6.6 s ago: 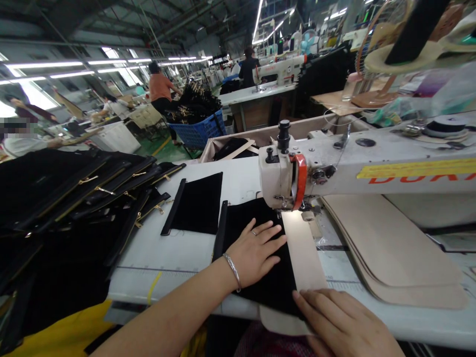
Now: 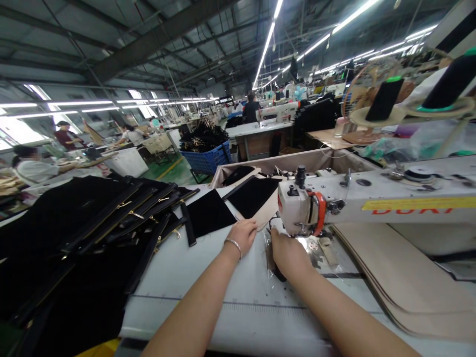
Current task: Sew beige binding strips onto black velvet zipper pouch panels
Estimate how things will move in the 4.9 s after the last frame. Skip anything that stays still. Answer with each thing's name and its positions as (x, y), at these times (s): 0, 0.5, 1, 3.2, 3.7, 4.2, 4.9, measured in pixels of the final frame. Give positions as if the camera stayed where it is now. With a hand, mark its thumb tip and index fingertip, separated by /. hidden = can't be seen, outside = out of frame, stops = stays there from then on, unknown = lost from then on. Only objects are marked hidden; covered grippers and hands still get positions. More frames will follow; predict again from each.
black velvet zipper panel: (252, 195) (265, 173) (265, 173) hidden hidden hidden hidden
beige binding strip: (268, 209) (281, 170) hidden hidden hidden hidden hidden
black velvet zipper panel: (207, 214) (207, 214) (207, 214) (207, 214) (207, 214) (208, 213) (244, 275)
beige binding strip: (398, 270) (398, 270) (398, 270) (321, 325) (318, 318) (315, 310) (320, 318)
metal thread snips: (270, 229) (342, 247) outside hidden hidden hidden hidden
left hand: (256, 231)/(259, 228) (267, 218)/(266, 204) (268, 251)/(272, 237) (300, 276)/(306, 259) (299, 270)/(304, 255) (226, 224)/(225, 219) (245, 230)/(241, 226)

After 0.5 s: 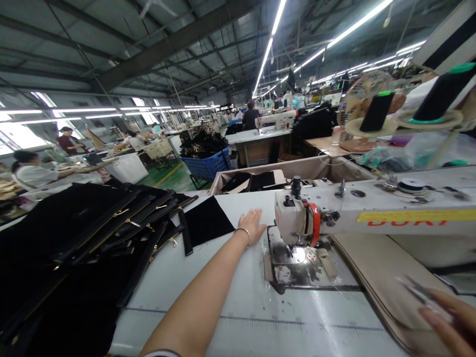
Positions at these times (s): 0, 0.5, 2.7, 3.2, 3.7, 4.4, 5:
black velvet zipper panel: (205, 222) (205, 222) (205, 222) (205, 222) (206, 221) (241, 287) (283, 330)
beige binding strip: (390, 273) (390, 273) (321, 342) (318, 335) (314, 325) (320, 334) (338, 344)
metal thread snips: (341, 258) outside hidden hidden hidden hidden hidden
left hand: (265, 227)/(264, 212) (266, 261)/(270, 246) (299, 289)/(304, 270) (297, 282)/(303, 266) (224, 232)/(224, 227) (243, 239)/(239, 235) (284, 256)/(283, 257)

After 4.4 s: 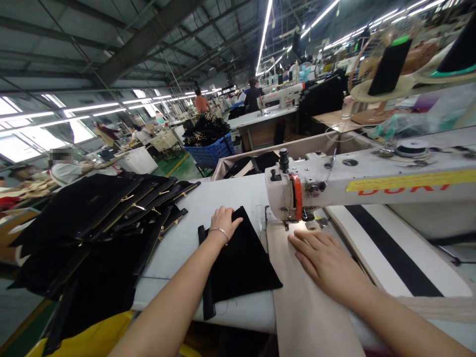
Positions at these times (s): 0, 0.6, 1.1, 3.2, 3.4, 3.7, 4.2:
black velvet zipper panel: (239, 260) (273, 289) (273, 287) (267, 264) (263, 247) (264, 243) (261, 228)
beige binding strip: (309, 297) (325, 305) (328, 305) (316, 272) (312, 260) (312, 258) (308, 245)
left hand: (241, 219)/(238, 215) (279, 233)/(279, 233) (283, 238)/(285, 236) (290, 266)/(296, 248) (296, 290)/(300, 272) (298, 314)/(306, 308) (293, 283)/(299, 281)

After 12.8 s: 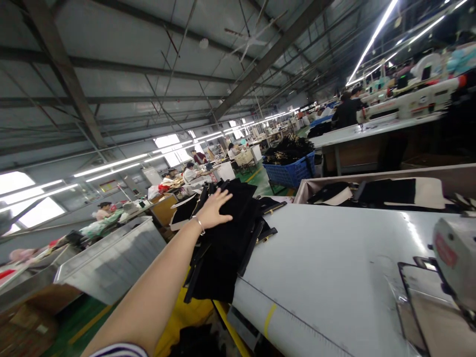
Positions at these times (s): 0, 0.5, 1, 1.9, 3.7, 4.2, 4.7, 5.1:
black velvet zipper panel: hidden (277, 187) outside outside outside outside (427, 350) (413, 309)
bunch of black velvet panels: (227, 206) (217, 206) stops
left hand: (228, 216)/(229, 197) (282, 229)/(291, 214) (380, 282)/(374, 275) (457, 324)/(455, 326) outside outside outside outside

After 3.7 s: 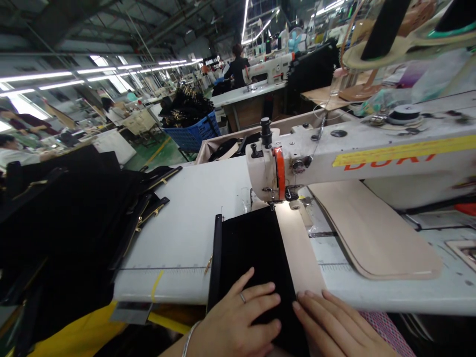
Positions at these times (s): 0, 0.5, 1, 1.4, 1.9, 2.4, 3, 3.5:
black velvet zipper panel: (251, 268) (255, 265) (249, 239) (247, 218) (242, 199) (239, 183) stops
beige binding strip: (301, 258) (300, 257) (295, 239) (291, 229) (286, 215) (284, 209) stops
left hand: (273, 347)/(281, 332) (280, 273)/(288, 250) (282, 288)/(289, 273) (276, 271)/(284, 266) (270, 239)/(277, 236) (267, 216)/(272, 217) (266, 212)/(272, 212) (265, 210)/(271, 211)

